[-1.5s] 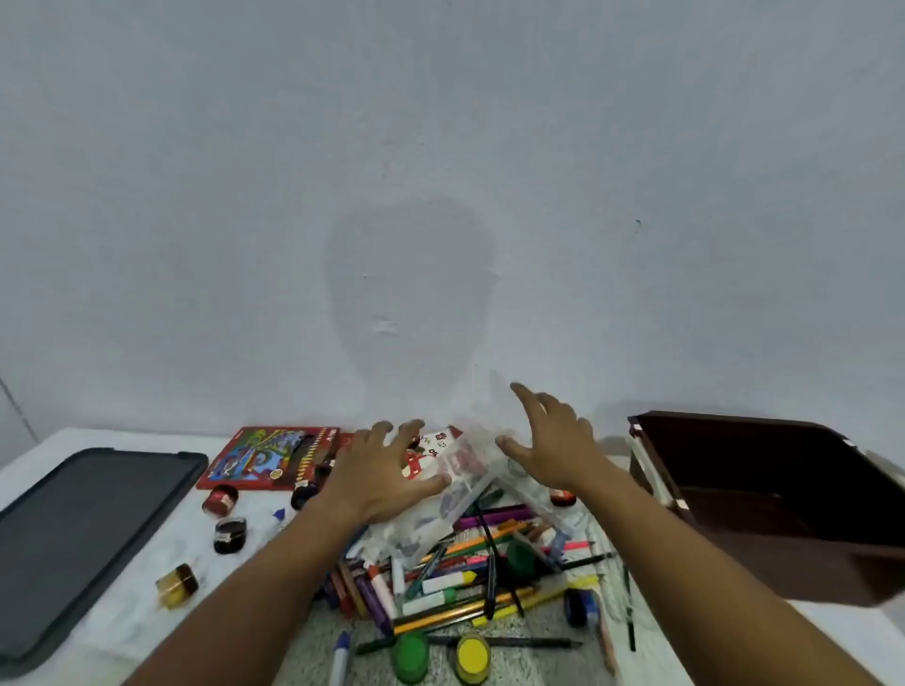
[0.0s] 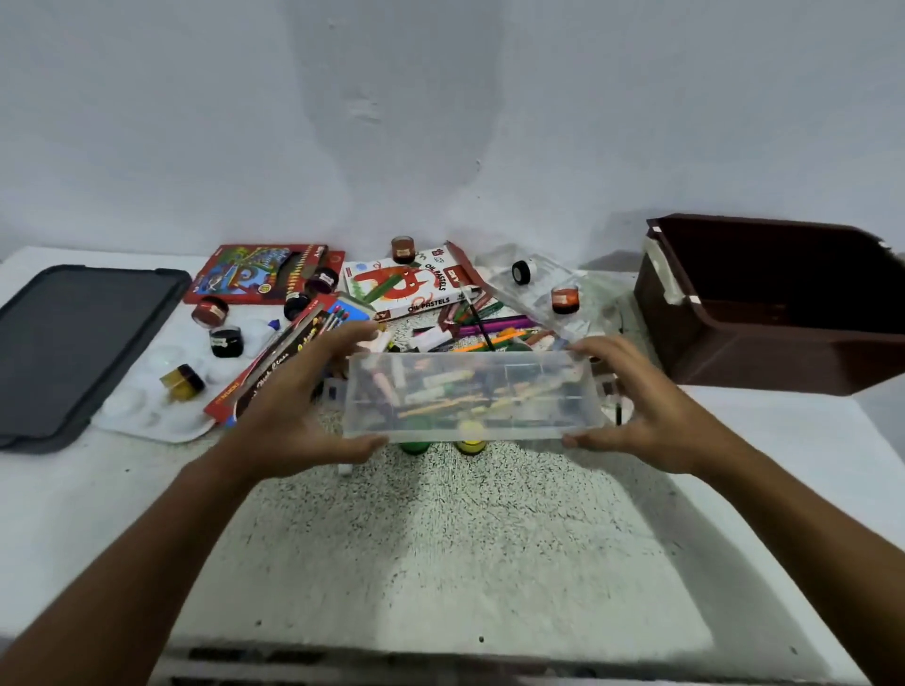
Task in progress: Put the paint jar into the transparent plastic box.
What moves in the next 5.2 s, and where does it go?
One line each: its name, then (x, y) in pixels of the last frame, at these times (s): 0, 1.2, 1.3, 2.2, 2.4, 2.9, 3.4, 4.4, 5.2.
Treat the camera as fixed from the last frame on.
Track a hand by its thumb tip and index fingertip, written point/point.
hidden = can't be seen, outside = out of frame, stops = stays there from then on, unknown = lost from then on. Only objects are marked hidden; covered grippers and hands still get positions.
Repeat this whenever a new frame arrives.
transparent plastic box: (471, 397) (472, 512) (472, 512) (473, 511) (472, 510) (473, 509) (473, 501) stops
blue paint jar: (575, 397) (575, 397) (575, 397) (575, 409) (565, 471) (567, 487) (566, 482) (559, 485) (559, 485)
teal green paint jar: (518, 359) (518, 359) (518, 359) (518, 359) (518, 359) (518, 359) (518, 359) (518, 358) (556, 476)
left hand: (385, 444)/(379, 336) (380, 577)/(373, 459) (378, 574)/(371, 459) (384, 568)/(377, 466) (382, 565)/(377, 466) (380, 562)/(376, 468) (376, 555)/(373, 468) (370, 552)/(371, 462) (370, 552)/(374, 461)
right hand: (565, 442)/(562, 350) (588, 453)/(578, 416) (589, 414)/(586, 380) (566, 428)/(553, 374) (557, 494)/(544, 451) (565, 505)/(545, 467) (577, 499)/(550, 463) (525, 369)/(498, 329) (558, 502)/(539, 458)

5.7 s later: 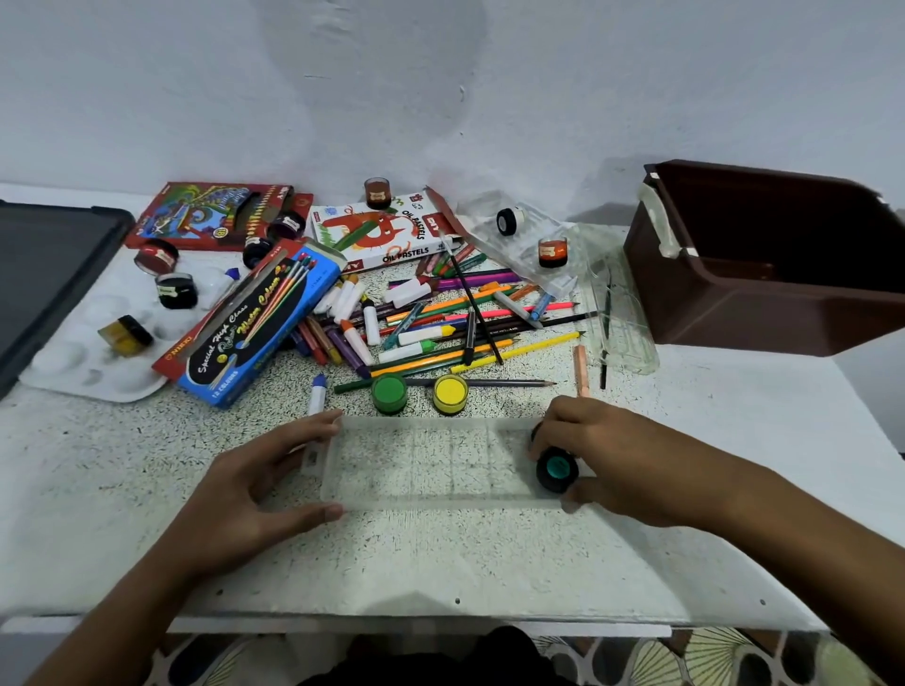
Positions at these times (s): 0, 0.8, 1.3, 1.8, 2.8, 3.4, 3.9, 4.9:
yellow paint jar: (450, 393) (450, 393) (447, 391) (490, 378) (508, 439) (517, 425) stops
green paint jar: (389, 393) (389, 393) (389, 393) (389, 393) (389, 393) (389, 393) (384, 386) (513, 444)
right hand: (551, 499)/(524, 452) (494, 415)/(479, 379) (424, 397)/(424, 361) (471, 405)/(449, 340) (511, 454)/(493, 409) (446, 424)/(451, 388) (359, 395)/(368, 372) (501, 472)/(475, 426)

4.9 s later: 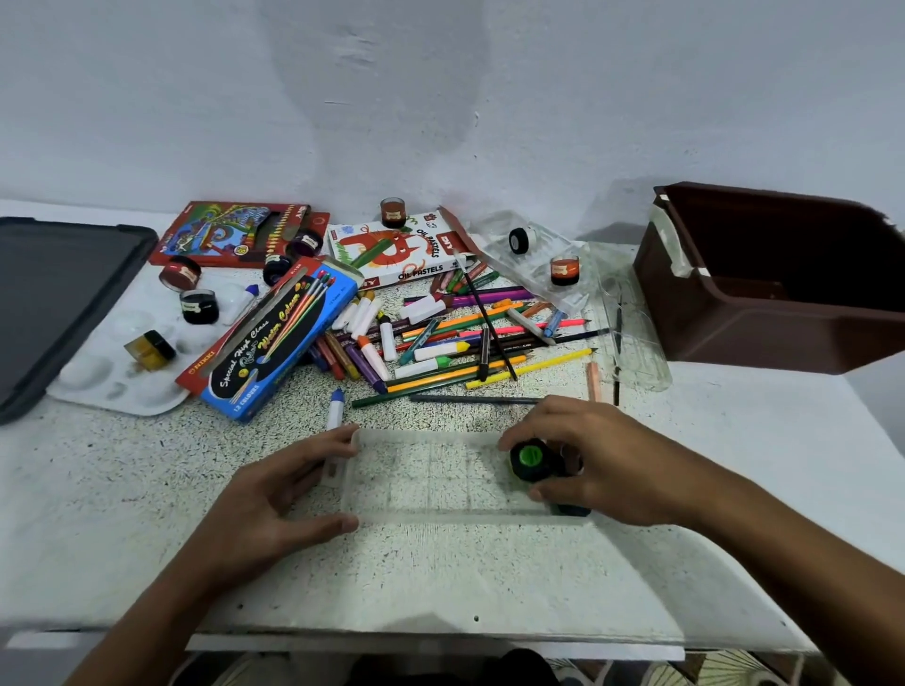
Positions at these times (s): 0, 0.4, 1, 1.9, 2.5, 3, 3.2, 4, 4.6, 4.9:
transparent plastic box: (467, 475) (467, 477) (469, 479) (483, 463) stops
green paint jar: (532, 460) (536, 481) (535, 496) (549, 484) stops
orange paint jar: (564, 270) (564, 270) (564, 270) (564, 270) (561, 255) (565, 250) (541, 271) (509, 436) (506, 443) (506, 443)
left hand: (356, 535)/(365, 456) (357, 534)/(366, 455) (360, 533)/(367, 453) (376, 508)/(378, 432) (373, 493)/(376, 439) (372, 492)/(377, 432) (376, 502)/(378, 436) (379, 514)/(379, 437) stops
right hand: (520, 488)/(494, 442) (528, 515)/(501, 470) (533, 511)/(501, 478) (540, 394)/(527, 379) (546, 262)/(559, 243) (557, 259)/(565, 228) (522, 292)/(527, 258) (496, 453)/(478, 421) (496, 460)/(499, 434) (499, 461)/(493, 432)

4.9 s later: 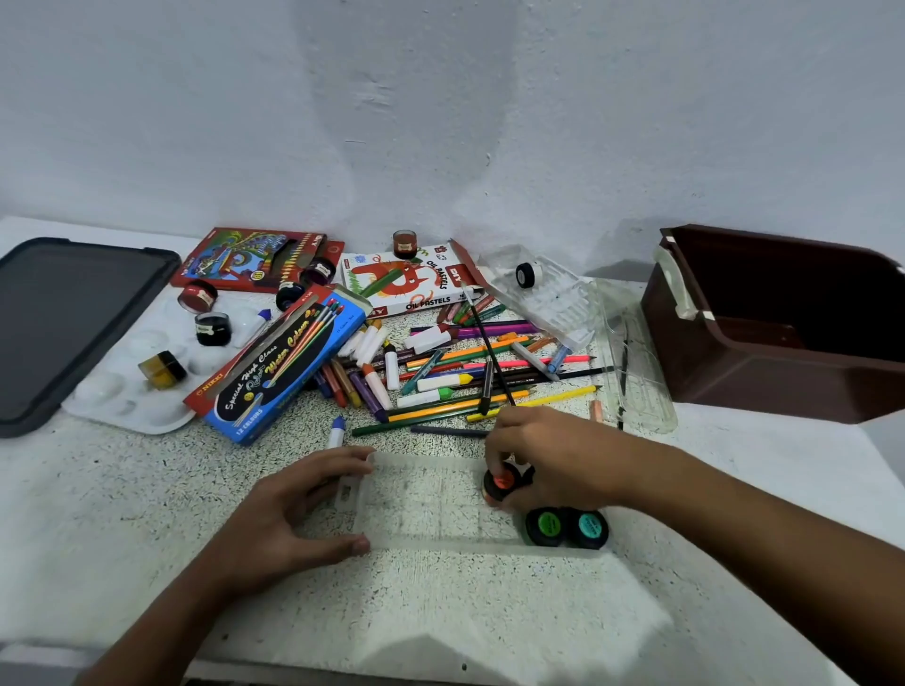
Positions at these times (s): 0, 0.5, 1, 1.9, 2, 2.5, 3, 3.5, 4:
orange paint jar: (502, 482) (481, 480) stops
white paint jar: (527, 274) (527, 274) (522, 276) (487, 450) (487, 470) (495, 507) (504, 523) (501, 528) (475, 522)
left hand: (369, 547)/(375, 467) (350, 520)/(363, 473) (351, 516)/(366, 462) (365, 541)/(371, 466) (366, 542)/(372, 469) (365, 544)/(372, 472) (365, 544)/(374, 478) (367, 541)/(375, 479) (286, 447)/(286, 434)
right hand: (496, 500)/(490, 469) (541, 297)/(533, 266) (537, 283)/(518, 255) (485, 476)/(468, 435) (486, 494)/(464, 448) (500, 522)/(472, 490) (513, 532)/(483, 509) (516, 542)/(494, 520) (506, 559)/(499, 472)

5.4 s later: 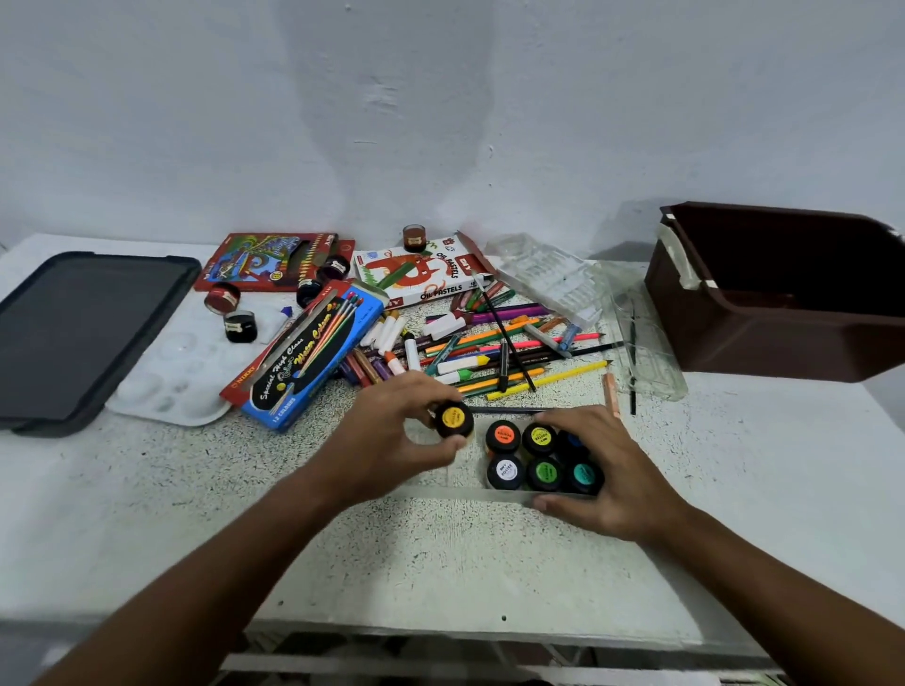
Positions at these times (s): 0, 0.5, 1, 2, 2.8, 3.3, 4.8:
ochre yellow paint jar: (452, 420) (469, 437) stops
black paint jar: (240, 327) (240, 327) (240, 327) (241, 323) (247, 312) (437, 406) (466, 470)
left hand: (470, 445)/(467, 404) (476, 455)/(482, 415) (469, 458)/(470, 431) (254, 328)/(242, 308) (272, 323)/(243, 285) (455, 430)/(451, 387) (471, 437)/(476, 425)
right hand: (534, 500)/(537, 420) (533, 500)/(534, 418) (531, 501)/(525, 422) (484, 467)/(471, 410) (518, 415)/(505, 415) (519, 411)/(504, 407) (496, 429)/(487, 414)

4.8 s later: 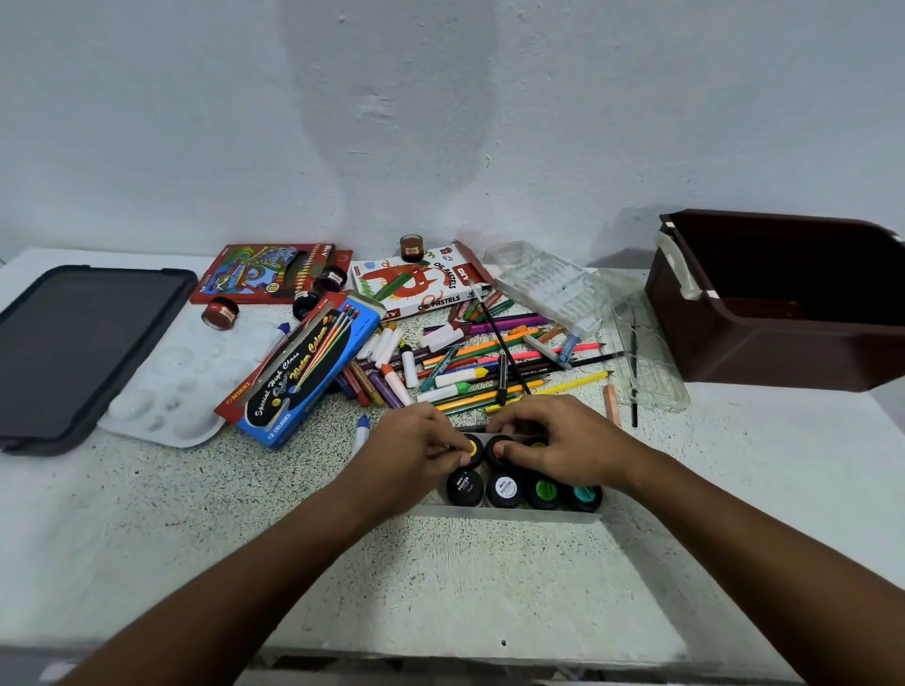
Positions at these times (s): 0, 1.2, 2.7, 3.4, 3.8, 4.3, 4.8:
red paint jar: (221, 313) (222, 312) (426, 452) stops
left hand: (470, 453)/(475, 441) (236, 317)/(218, 313) (439, 471)/(445, 433) (435, 475)/(443, 448) (407, 408)/(415, 388) (303, 288)/(300, 280) (317, 298)/(302, 294)
right hand: (495, 445)/(486, 429) (493, 397)/(489, 402) (495, 400)/(493, 408) (493, 404)/(493, 411) (492, 403)/(491, 409) stops

